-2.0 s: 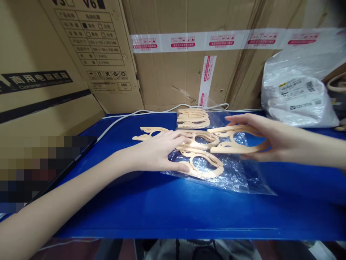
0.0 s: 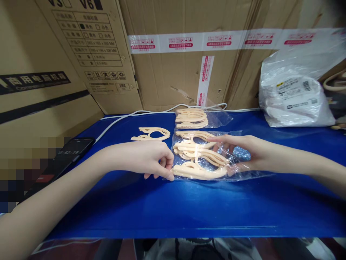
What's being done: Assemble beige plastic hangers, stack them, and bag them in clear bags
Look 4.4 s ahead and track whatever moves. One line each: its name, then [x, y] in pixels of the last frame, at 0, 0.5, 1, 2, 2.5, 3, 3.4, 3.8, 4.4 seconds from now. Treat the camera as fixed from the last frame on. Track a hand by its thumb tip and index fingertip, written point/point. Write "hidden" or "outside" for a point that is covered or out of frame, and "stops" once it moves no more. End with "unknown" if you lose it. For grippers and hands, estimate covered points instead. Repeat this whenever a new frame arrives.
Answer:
beige folding plastic hanger: [201, 160] [198, 160] [196, 160] [192, 160] stops
beige folding plastic hanger: [152, 134] [152, 134] [152, 134] [152, 134] [155, 134] [158, 134] [157, 133] [150, 134] [169, 130]
clear plastic hanger bag: [213, 157] [211, 157] [210, 157] [205, 157] stops
left hand: [176, 180]/[164, 178] [173, 180]/[161, 177] [170, 181]/[159, 180] [173, 147]/[159, 148] [162, 139]/[154, 132] [160, 138]/[153, 142] [163, 137]/[154, 140] [159, 141]/[155, 120] [173, 143]/[177, 111]
right hand: [230, 173]/[206, 140] [224, 167]/[204, 143] [223, 166]/[204, 144] [220, 167]/[201, 145] [219, 167]/[200, 145] [220, 167]/[201, 145] [219, 167]/[201, 145] [219, 166]/[200, 146] [233, 144]/[217, 125]

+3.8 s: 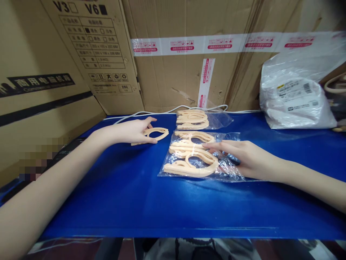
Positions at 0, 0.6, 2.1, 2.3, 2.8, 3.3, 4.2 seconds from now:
beige folding plastic hanger: [151, 135] [170, 131] [204, 146] [213, 157] [228, 135] [264, 143] [215, 150]
clear plastic hanger bag: [204, 157] [204, 157] [204, 157] [204, 157] [204, 157] [210, 161] [209, 158]
left hand: [160, 141]/[157, 121] [174, 144]/[178, 113] [197, 164]/[202, 130] [207, 176]/[208, 143] [194, 175]/[200, 126] [176, 177]/[186, 140] [185, 185]/[190, 140]
right hand: [220, 167]/[201, 147] [233, 145]/[217, 127] [222, 154]/[220, 133] [216, 178]/[209, 141] [233, 152]/[229, 109] [267, 147]/[247, 124] [230, 162]/[214, 127]

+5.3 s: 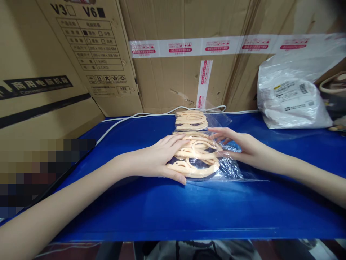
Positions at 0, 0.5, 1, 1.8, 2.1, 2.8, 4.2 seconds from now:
left hand: [189, 186]/[191, 140] [189, 187]/[192, 141] [189, 186]/[192, 141] [189, 186]/[194, 141] [186, 181]/[191, 137] [191, 176]/[195, 138] [199, 173]/[212, 147]
right hand: [218, 154]/[207, 130] [219, 157]/[209, 131] [219, 159]/[208, 140] [219, 156]/[211, 144] [216, 153]/[208, 141] [214, 152]/[206, 138] [201, 110]/[199, 105]

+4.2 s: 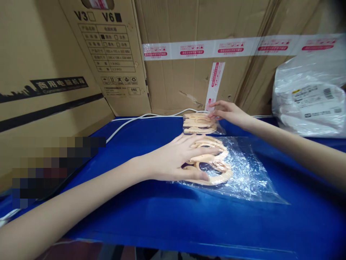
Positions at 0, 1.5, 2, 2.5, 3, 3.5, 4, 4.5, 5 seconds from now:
clear plastic hanger bag: [223, 166] [215, 166] [217, 166] [222, 171] [211, 166] [206, 167] stops
left hand: [209, 180]/[224, 153] [219, 156]/[212, 136] [228, 158]/[215, 134] [239, 169]/[217, 134] [220, 158]/[220, 140] [217, 141]/[214, 144] [224, 161]/[217, 134] [226, 162]/[214, 135] [225, 161]/[214, 130]
right hand: [211, 113]/[209, 108] [248, 181]/[236, 145] [259, 158]/[238, 136] [247, 150]/[240, 139] [226, 160]/[211, 145] [219, 198]/[203, 131] [223, 152]/[215, 136] [218, 148]/[221, 138] [206, 139]/[212, 145]

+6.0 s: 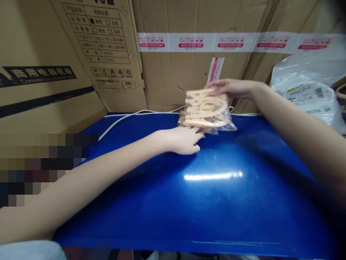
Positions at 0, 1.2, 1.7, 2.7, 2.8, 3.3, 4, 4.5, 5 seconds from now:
clear plastic hanger bag: [207, 109] [197, 115] [194, 114] [196, 115] [196, 115] [196, 115] [196, 114] [196, 111] [200, 147]
bunch of beige folded hangers: [206, 108] [194, 114] [194, 113] [195, 114] [195, 114] [195, 114] [196, 113] [196, 110] [203, 146]
left hand: [198, 145]/[204, 139] [202, 127]/[208, 124] [195, 134]/[194, 124] [206, 162]/[199, 141] unknown
right hand: [211, 94]/[202, 92] [199, 113]/[198, 107] [207, 144]/[204, 123] unknown

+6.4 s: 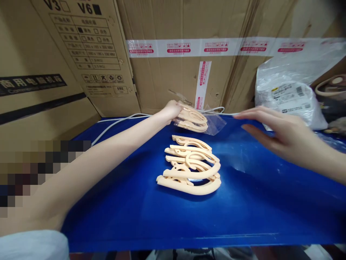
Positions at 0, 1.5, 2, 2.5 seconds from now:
clear plastic hanger bag: [196, 120] [206, 115] [264, 123] [264, 123]
left hand: [183, 108]/[184, 108] [176, 114]/[179, 99] [178, 145]/[184, 133] [178, 134]/[174, 133]
right hand: [247, 123]/[235, 117] [260, 91]/[220, 120] unknown

